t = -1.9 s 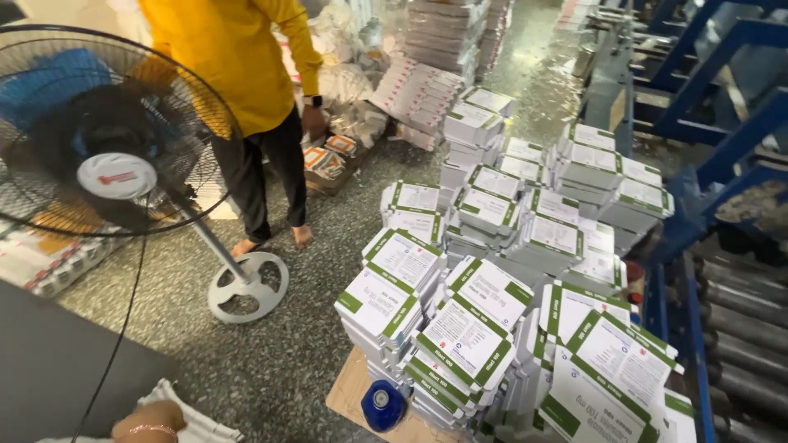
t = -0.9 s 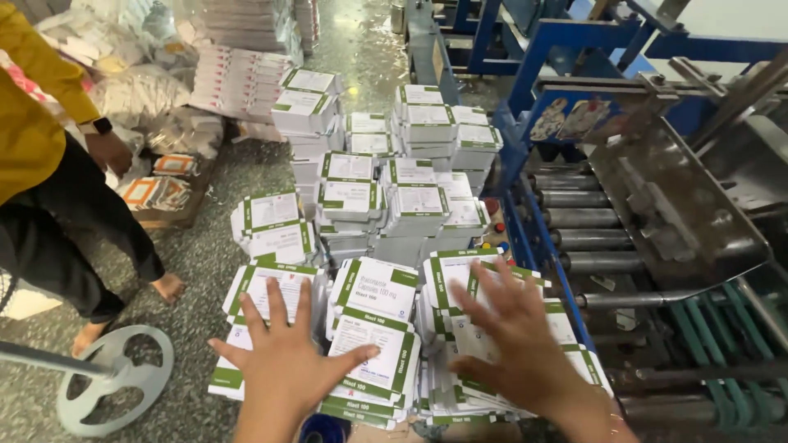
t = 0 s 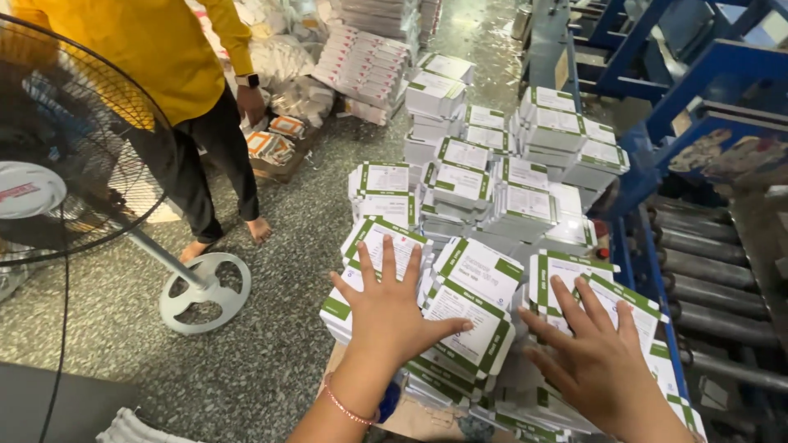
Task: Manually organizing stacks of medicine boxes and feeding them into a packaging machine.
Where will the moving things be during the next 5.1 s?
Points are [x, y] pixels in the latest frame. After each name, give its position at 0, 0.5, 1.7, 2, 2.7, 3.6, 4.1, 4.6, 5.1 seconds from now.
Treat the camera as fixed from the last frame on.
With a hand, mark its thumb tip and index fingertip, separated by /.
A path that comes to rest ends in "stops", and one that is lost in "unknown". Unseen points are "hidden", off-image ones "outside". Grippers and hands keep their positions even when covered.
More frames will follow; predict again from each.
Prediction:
left hand: [470, 332]/[415, 245] [467, 326]/[412, 245] [479, 331]/[416, 246] [492, 332]/[429, 245] [494, 330]/[432, 245] [486, 314]/[436, 246] [559, 331]/[507, 276] [570, 355]/[527, 316] [506, 334]/[462, 274]
right hand: [530, 354]/[521, 307] [528, 347]/[521, 307] [533, 348]/[520, 295] [530, 348]/[509, 306] [533, 347]/[522, 302] [530, 346]/[523, 294] [607, 331]/[642, 285] [621, 288]/[643, 260] [586, 357]/[594, 303]

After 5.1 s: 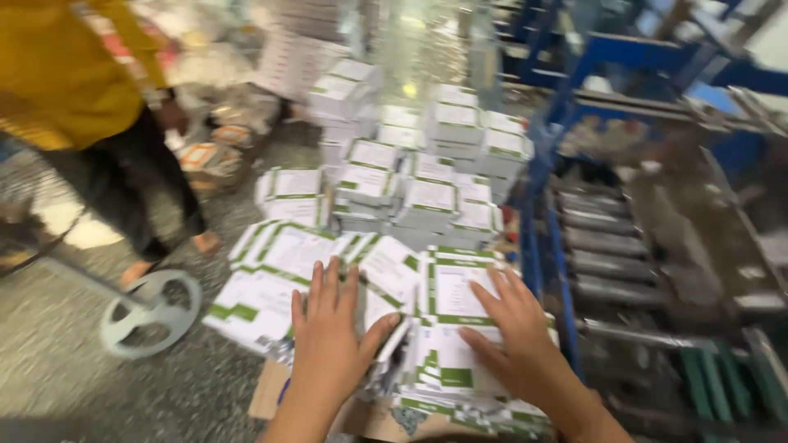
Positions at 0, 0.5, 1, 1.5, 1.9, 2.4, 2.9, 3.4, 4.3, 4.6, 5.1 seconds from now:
stack of green-and-white flat medicine cartons: [465, 320] [478, 320] [490, 318] [514, 316] [503, 287] [490, 291] [497, 293] [496, 292] [405, 238] [395, 246] [375, 247]
single green-and-white flat medicine carton: hidden [357, 301] [357, 301] [357, 301] [366, 305] [373, 340] [399, 374] [367, 293] hidden hidden hidden
left hand: [390, 320]/[348, 267] [417, 359]/[385, 310] [487, 337]/[422, 287] [482, 344]/[437, 275] [405, 292]/[353, 242] [397, 287]/[378, 259] [390, 424]/[394, 354] [356, 341]/[377, 290] [145, 326]/[153, 303] outside [188, 342]/[183, 301]
right hand: [464, 335]/[473, 284] [501, 308]/[519, 265] [507, 301]/[490, 305] [529, 320]/[520, 303] [511, 310]/[518, 278] [497, 321]/[499, 283] [504, 316]/[503, 289] [506, 312]/[508, 280] [411, 249]/[415, 217] [402, 258]/[407, 226] [389, 264]/[396, 229]

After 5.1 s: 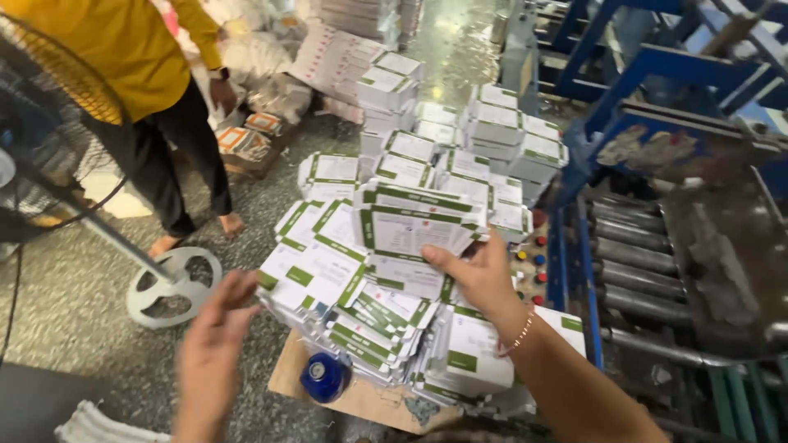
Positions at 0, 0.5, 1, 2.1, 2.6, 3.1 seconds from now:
stack of green-and-white flat medicine cartons: [416, 236] [486, 267] [490, 274] [538, 315] [473, 295] [470, 309]
left hand: [237, 314]/[232, 275] [457, 268]/[432, 201] [465, 265]/[451, 225] unknown
right hand: [430, 253]/[438, 220] [490, 301]/[497, 251] [474, 320]/[508, 252] [622, 362]/[546, 318] [527, 339]/[492, 274] [488, 350]/[509, 303]

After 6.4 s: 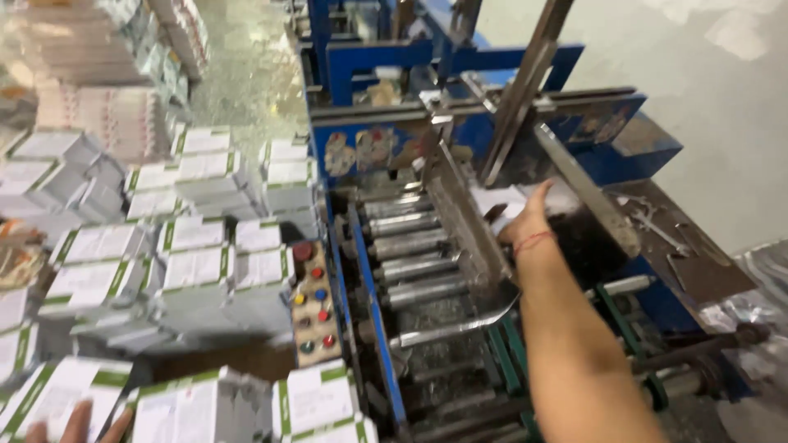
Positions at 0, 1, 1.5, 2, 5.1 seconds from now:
stack of green-and-white flat medicine cartons: [511, 207] hidden hidden hidden [490, 226]
stack of green-and-white flat medicine cartons: [182, 416] [261, 440] outside outside [526, 157]
right hand: [552, 174]/[507, 193] [225, 380]/[229, 383] [243, 426]/[270, 396] outside/[262, 400] [522, 148]/[520, 149]

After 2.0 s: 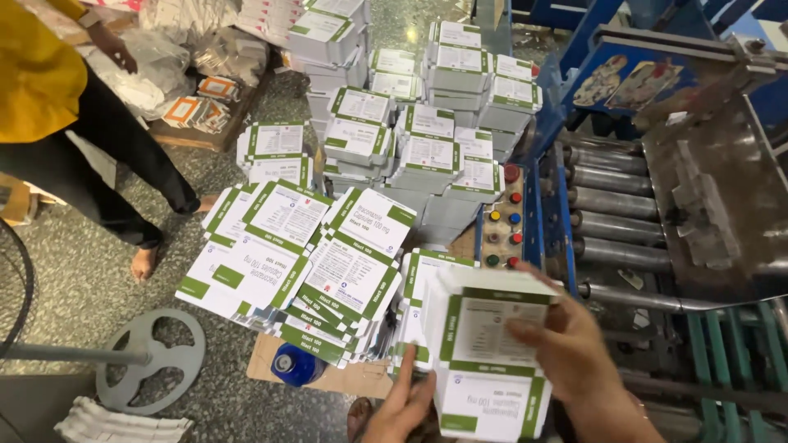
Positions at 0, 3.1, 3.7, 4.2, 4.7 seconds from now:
stack of green-and-white flat medicine cartons: [492, 357] outside [769, 180] [780, 186] [784, 187]
right hand: [513, 327]/[518, 270] outside outside/[755, 163] outside outside/[763, 169]

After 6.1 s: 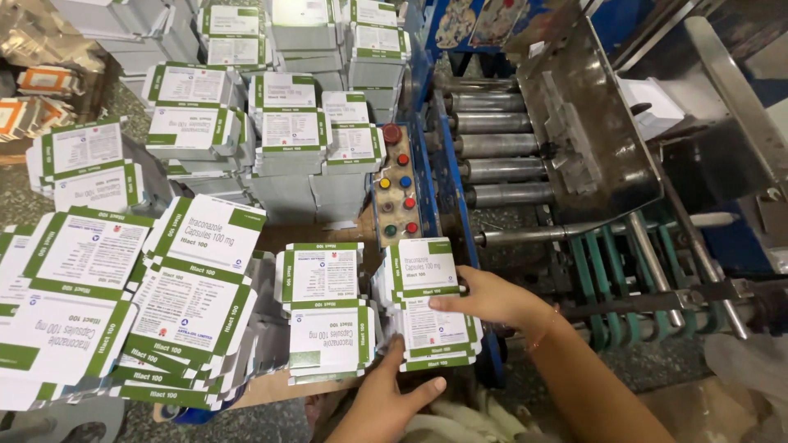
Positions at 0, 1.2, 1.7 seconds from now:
stack of green-and-white flat medicine cartons: [431, 302] [464, 293] [344, 285]
right hand: [435, 307]/[445, 281] [472, 295]/[463, 265] [365, 333]/[363, 235]

